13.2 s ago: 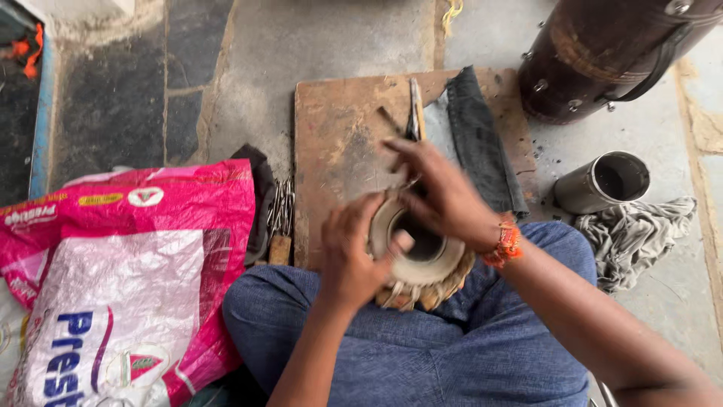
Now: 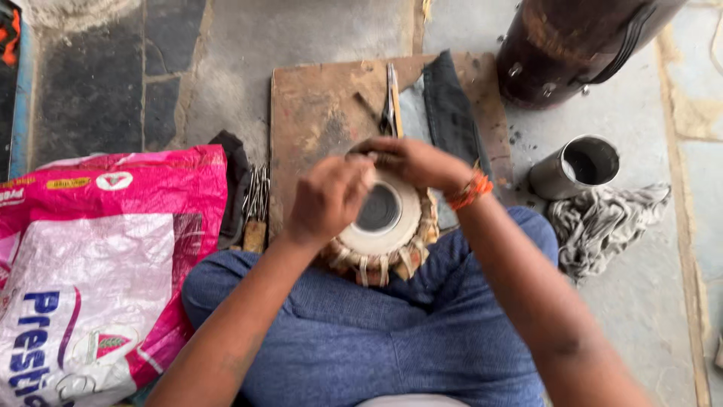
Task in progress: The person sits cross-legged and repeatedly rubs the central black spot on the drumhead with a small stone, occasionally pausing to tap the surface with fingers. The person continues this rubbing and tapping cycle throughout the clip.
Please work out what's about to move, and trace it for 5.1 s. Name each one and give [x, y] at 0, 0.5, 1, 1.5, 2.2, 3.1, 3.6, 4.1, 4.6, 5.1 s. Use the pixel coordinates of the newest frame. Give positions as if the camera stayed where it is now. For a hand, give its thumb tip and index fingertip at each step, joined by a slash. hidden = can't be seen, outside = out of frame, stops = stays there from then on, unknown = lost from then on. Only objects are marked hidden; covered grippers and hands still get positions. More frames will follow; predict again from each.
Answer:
small tabla drum with black spot: [378, 220] [374, 214] [384, 223] [382, 221] [414, 199] [391, 222] [382, 210] [382, 223] [384, 222] [378, 212]
left hand: [371, 189]/[371, 182] [375, 195]/[377, 196] [390, 190]/[391, 185] [389, 180]/[389, 169] [443, 166]/[443, 155] [415, 190]/[419, 187] [388, 197]/[394, 187] [396, 194]/[397, 185] [417, 187]/[415, 182] [428, 205]/[422, 203]
right hand: [372, 163]/[356, 158] [364, 166]/[351, 159] [369, 161]/[356, 156] [375, 158]/[361, 154] [406, 143]/[392, 138] [386, 157]/[373, 152] [375, 155]/[364, 155] [377, 154]/[365, 154] [385, 150]/[374, 148] [384, 153]/[373, 158]

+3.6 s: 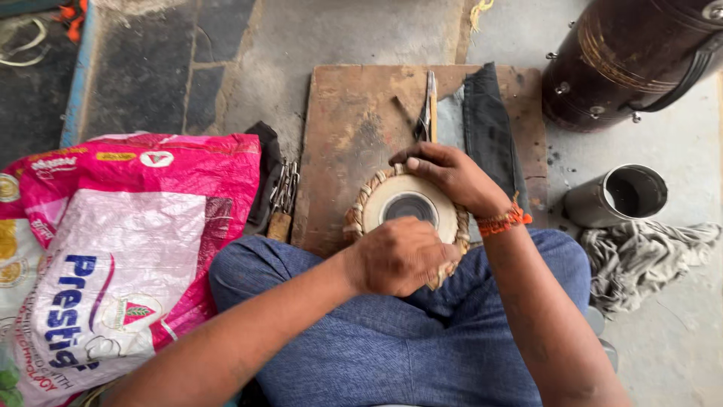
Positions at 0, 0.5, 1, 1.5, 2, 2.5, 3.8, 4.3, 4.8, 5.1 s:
small tabla drum with black spot: [408, 217] [407, 230] [409, 229] [403, 218] [405, 233] [403, 221] [409, 229] stops
left hand: [415, 204]/[422, 195] [425, 203]/[427, 194] [446, 198]/[445, 193] [456, 218]/[450, 215] [442, 183]/[432, 188] [453, 217]/[455, 209] [465, 195]/[462, 192] [466, 203]/[465, 198] [452, 211]/[456, 207] [449, 215]/[457, 210]
right hand: [408, 162]/[396, 160] [409, 161]/[397, 159] [418, 158]/[406, 154] [416, 160]/[404, 164] [418, 155]/[409, 154] [423, 155]/[411, 160] unknown

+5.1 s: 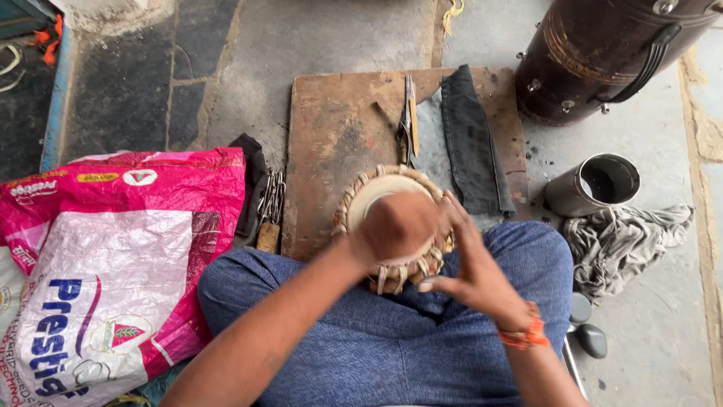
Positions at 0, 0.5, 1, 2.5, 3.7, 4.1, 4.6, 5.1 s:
smooth black rubbing stone: hidden hidden hidden [391, 226] hidden [489, 170] [490, 203] [492, 224]
left hand: [433, 214]/[441, 208] [444, 220]/[453, 204] [408, 195]/[410, 168] [406, 169]/[416, 171] [385, 165]/[396, 160] [370, 183]/[371, 160] [407, 296]/[375, 222] [438, 290]/[416, 222]
right hand: [417, 280]/[450, 191] [417, 283]/[444, 207] [418, 281]/[450, 205] [394, 223]/[390, 205] [380, 213]/[377, 207] [501, 139]/[495, 142] [511, 170]/[501, 175] [513, 214]/[491, 200]

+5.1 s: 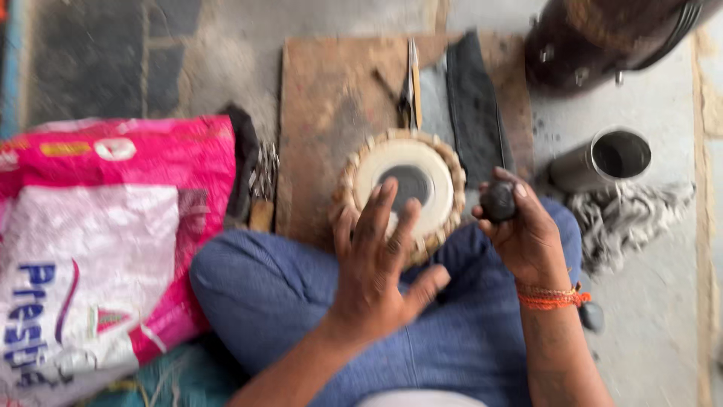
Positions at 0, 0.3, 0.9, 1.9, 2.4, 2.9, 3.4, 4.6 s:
small tabla drum with black spot: [402, 194] [402, 194] [402, 194] [402, 194] [394, 198] [388, 203] stops
smooth black rubbing stone: [498, 201] [502, 259] [532, 241] [330, 235] [344, 269] [293, 214] [289, 193] [297, 194]
left hand: [445, 270]/[426, 200] [431, 268]/[432, 208] [412, 251]/[433, 210] [348, 213]/[336, 183] [364, 280]/[364, 257] [314, 194]/[309, 198] [306, 169]/[300, 179] [314, 171]/[306, 179]
right hand: [522, 191]/[498, 176] [502, 260]/[522, 223] [504, 234]/[520, 205] [406, 258]/[401, 210] [434, 189]/[430, 143] [407, 264]/[397, 218] [423, 268]/[433, 199] [424, 252]/[422, 186]

